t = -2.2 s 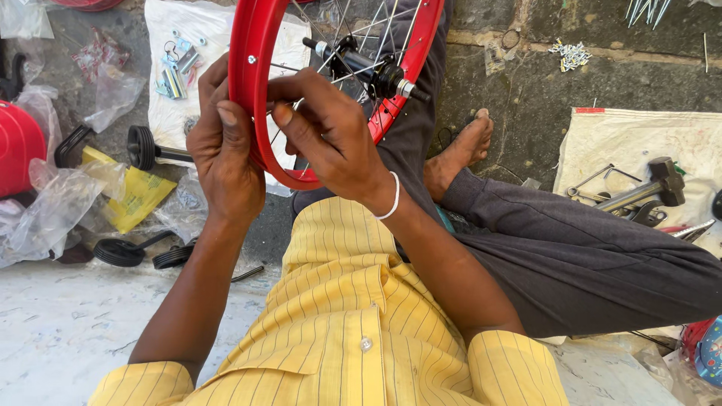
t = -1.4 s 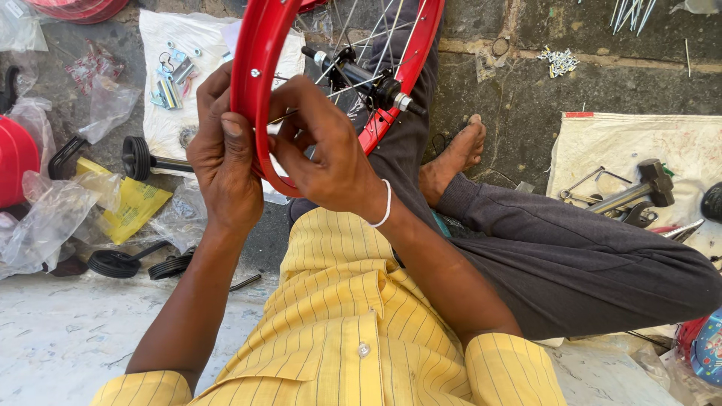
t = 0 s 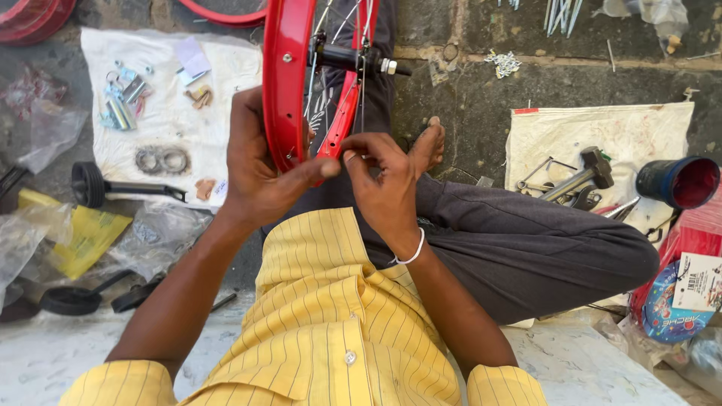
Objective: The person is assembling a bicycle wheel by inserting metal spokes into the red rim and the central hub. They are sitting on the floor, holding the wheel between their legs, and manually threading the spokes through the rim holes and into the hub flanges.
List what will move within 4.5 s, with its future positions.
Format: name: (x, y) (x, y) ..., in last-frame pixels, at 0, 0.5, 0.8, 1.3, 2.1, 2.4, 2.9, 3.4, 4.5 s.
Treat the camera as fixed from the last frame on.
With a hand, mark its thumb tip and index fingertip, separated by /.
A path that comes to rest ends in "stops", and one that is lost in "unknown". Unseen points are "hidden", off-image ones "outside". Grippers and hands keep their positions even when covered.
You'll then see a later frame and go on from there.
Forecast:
red spoked bicycle wheel: (325, 56) (331, 59) (329, 55) (336, 47) (320, 43) (323, 49) (342, 47) (342, 51) (349, 41)
left hand: (307, 132)/(270, 106) (336, 141)/(299, 77) (348, 143)/(309, 76) (348, 99)/(320, 46) (329, 83)/(292, 14) (349, 112)/(321, 20) (361, 109)/(328, 74) (353, 137)/(325, 104) (396, 139)/(385, 49)
right hand: (348, 151)/(346, 144) (360, 149)/(358, 119) (358, 117)/(363, 104) (354, 84)/(346, 96) (360, 102)/(369, 104) (369, 54)/(359, 31) (344, 68)/(344, 65) (499, 95)/(510, 85) (384, 77)/(382, 16)

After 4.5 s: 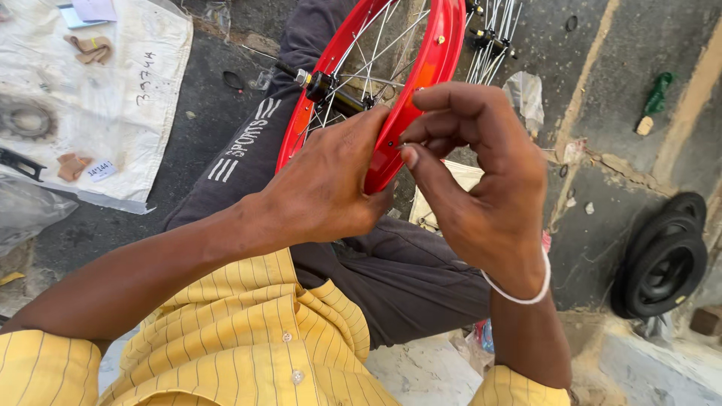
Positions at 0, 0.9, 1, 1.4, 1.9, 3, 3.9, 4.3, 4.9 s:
red spoked bicycle wheel: (367, 90) (348, 91) (351, 93) (352, 99) (377, 119) (352, 101) (362, 116) (361, 111) (383, 104)
left hand: (390, 188)/(399, 108) (389, 185)/(397, 127) (389, 184)/(397, 123) (384, 185)/(393, 131) (383, 174)/(383, 96) (252, 93)/(293, 80) (312, 118)/(343, 100) (298, 101)/(321, 92) (356, 170)/(343, 135)
right hand: (409, 143)/(430, 98) (393, 151)/(400, 146) (392, 157)/(400, 144) (385, 155)/(395, 149) (453, 130)/(457, 137) (319, 123)/(327, 110) (332, 132)/(349, 128) (337, 132)/(347, 128) (399, 121)/(401, 111)

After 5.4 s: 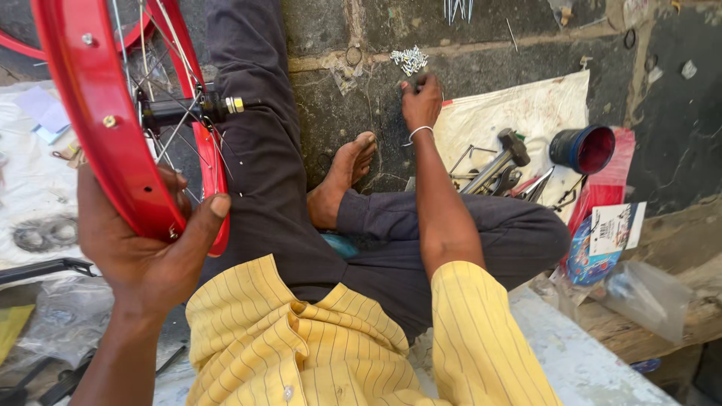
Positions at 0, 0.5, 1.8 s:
red spoked bicycle wheel: (147, 113) (136, 120) (188, 108)
left hand: (219, 196)/(153, 176) (219, 208)/(152, 151) (290, 205)/(238, 144)
right hand: (403, 85)/(418, 83) (400, 89)/(408, 93) (372, 40)/(364, 34)

